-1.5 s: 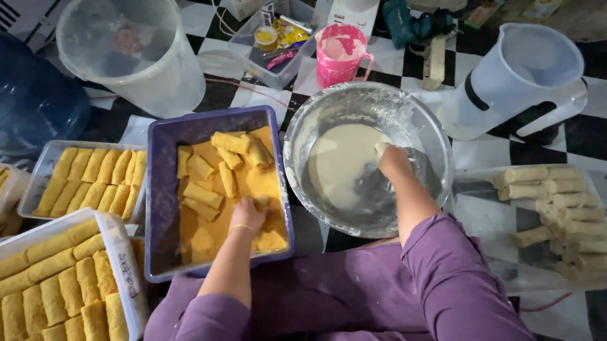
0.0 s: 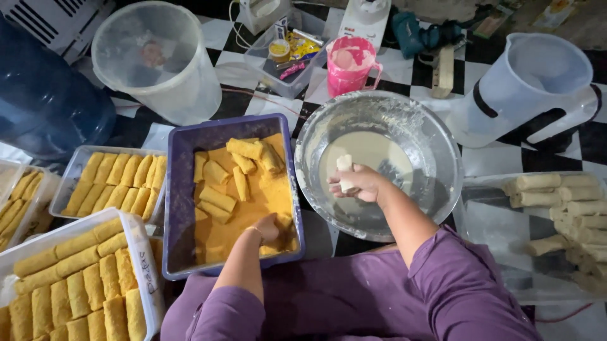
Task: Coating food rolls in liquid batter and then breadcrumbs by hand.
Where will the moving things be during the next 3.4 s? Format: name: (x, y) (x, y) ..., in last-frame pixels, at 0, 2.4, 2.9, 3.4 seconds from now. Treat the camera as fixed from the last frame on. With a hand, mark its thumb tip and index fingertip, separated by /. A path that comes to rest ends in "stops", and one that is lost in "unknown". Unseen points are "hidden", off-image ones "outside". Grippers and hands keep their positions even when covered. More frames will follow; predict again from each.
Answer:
food roll: (345, 172) hidden (278, 231) (274, 237)
left hand: (278, 232)/(278, 220) (254, 203)/(262, 209) (279, 245)/(277, 225) (262, 220)/(261, 227)
right hand: (339, 169)/(337, 169) (574, 228)/(564, 219) unknown

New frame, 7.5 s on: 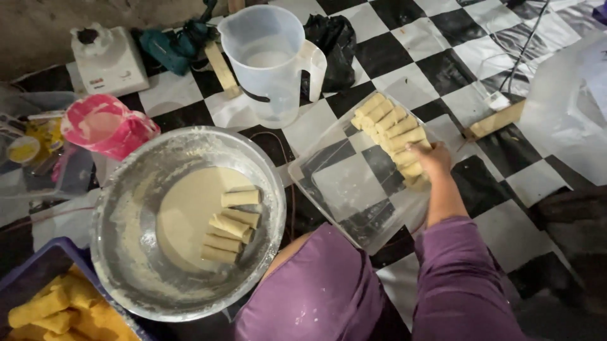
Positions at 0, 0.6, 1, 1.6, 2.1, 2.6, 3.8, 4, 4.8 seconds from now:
food roll: (218, 255) (218, 255) (218, 255) (218, 255) (218, 255) (221, 246) (171, 236) (183, 249) outside
bunch of pale food rolls: (410, 156) (408, 157) (425, 165) (199, 189) (168, 193) (172, 212) stops
right hand: (410, 148)/(429, 149) (403, 159)/(424, 149) (424, 154)/(443, 151) (236, 180)/(229, 161) (210, 201)/(200, 194) (215, 249)/(220, 242) (159, 236)/(163, 243) (154, 241)/(167, 250) (134, 336)/(128, 336)

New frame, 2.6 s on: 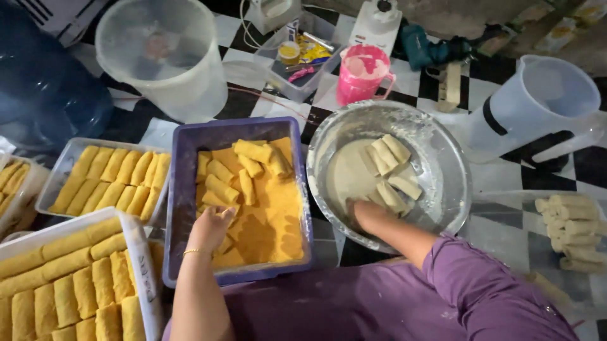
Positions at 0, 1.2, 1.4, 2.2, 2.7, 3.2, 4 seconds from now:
food roll: (353, 208) (353, 173) (356, 188) (288, 238) (275, 216) (282, 238) (213, 152)
food roll: (372, 209) (372, 209) (372, 209) (372, 209) (371, 192) (343, 220) (312, 201)
left hand: (233, 211)/(224, 213) (260, 222)/(251, 220) (263, 220)/(255, 218) (271, 204)/(269, 217) (271, 222)/(258, 208) (277, 217)/(271, 217) (262, 236)/(247, 227)
right hand: (349, 207)/(351, 205) (346, 167)/(341, 173) (344, 167)/(343, 180) (297, 216)/(292, 213) (363, 209)/(363, 204) (344, 215)/(334, 213) (315, 215)/(308, 197)

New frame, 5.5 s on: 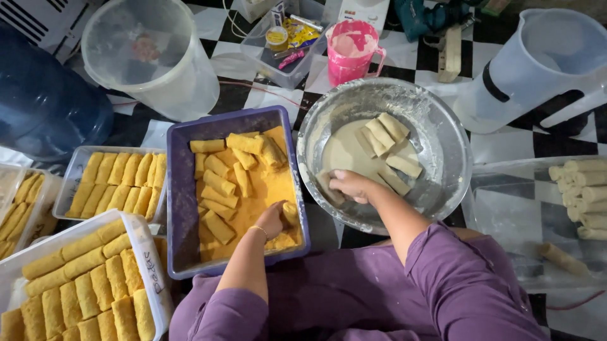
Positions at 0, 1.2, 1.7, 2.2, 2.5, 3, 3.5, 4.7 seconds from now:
food roll: (290, 214) (211, 156) stops
food roll: (329, 187) (293, 214) (284, 204) (287, 217) (288, 211) (216, 161) stops
food roll: (387, 187) (387, 187) (384, 192) (344, 199) (337, 186) (340, 166) (290, 226) (285, 225)
food roll: (394, 181) (394, 181) (394, 181) (394, 181) (394, 181) (394, 181) (394, 181) (331, 195)
left hand: (290, 231)/(287, 207) (275, 210)/(278, 208) (281, 195)/(269, 202) (284, 207)/(281, 211) (292, 227)/(290, 208) (280, 202)/(270, 189) (267, 199)/(288, 210) (282, 233)/(285, 220)
right hand: (326, 185)/(325, 178) (310, 186)/(303, 185) (381, 184)/(383, 185) (346, 193)/(344, 192) (331, 174)/(327, 173) (331, 161)/(335, 167) (297, 208)/(288, 205) (336, 195)/(334, 187)

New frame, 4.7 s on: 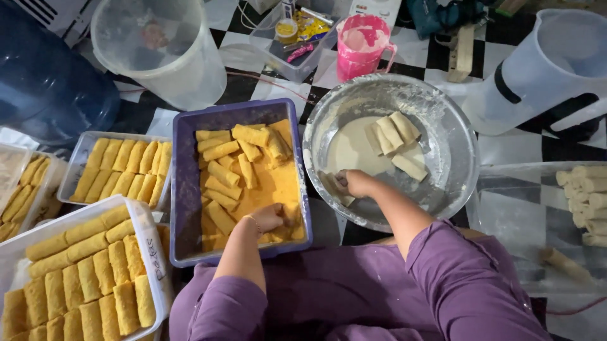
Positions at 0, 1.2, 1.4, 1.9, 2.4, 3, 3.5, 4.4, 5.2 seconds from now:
food roll: (287, 216) (223, 160) stops
food roll: (335, 188) (301, 204) (294, 203) (288, 207) (292, 206) (222, 138) stops
food roll: (410, 167) (410, 167) (410, 167) (402, 160) (337, 185) (361, 146) (281, 209) (281, 205) (278, 214)
food roll: hidden hidden hidden hidden hidden hidden hidden (355, 161) (340, 170)
left hand: (284, 224)/(288, 212) (283, 190)/(280, 211) (292, 208)/(290, 206) (279, 182)/(274, 189) (285, 221)/(292, 200) (297, 212)/(288, 195) (271, 176)/(271, 195) (291, 202)/(283, 199) (265, 176)/(279, 188)
right hand: (339, 189)/(338, 180) (307, 198)/(299, 184) (362, 155)/(360, 150) (406, 167)/(409, 168) (334, 190)/(341, 185) (347, 147)/(360, 132) (307, 172)/(299, 165) (355, 164)/(356, 152) (349, 177)/(349, 171)

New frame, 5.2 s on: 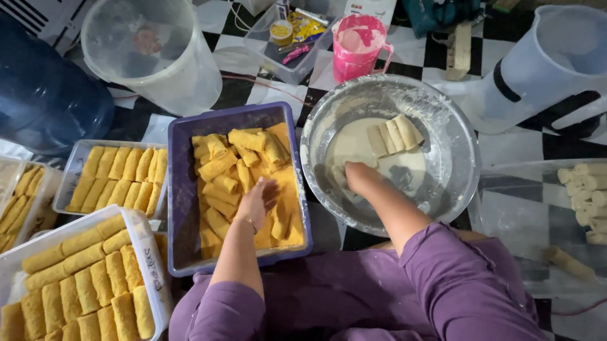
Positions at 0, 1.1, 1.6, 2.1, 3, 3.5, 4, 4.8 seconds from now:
food roll: (341, 176) (352, 158) (292, 218) (292, 210) (294, 208) (216, 187) (212, 191) (212, 191)
food roll: hidden hidden (365, 166) (355, 164) (344, 168) (347, 145) (289, 217) (280, 220)
left hand: (266, 183)/(281, 195) (298, 223)/(288, 206) (275, 198)/(278, 208) (291, 206)/(281, 204) (291, 224)/(295, 207) (261, 201)/(257, 215) (281, 225)/(279, 214) (280, 193)/(281, 198)
right hand: (350, 183)/(350, 176) (342, 146)/(346, 151) (296, 200)/(291, 197) (367, 168)/(368, 163) (335, 160)/(341, 160) (337, 154)/(349, 134) (328, 156)/(319, 151) (371, 153)/(375, 135)

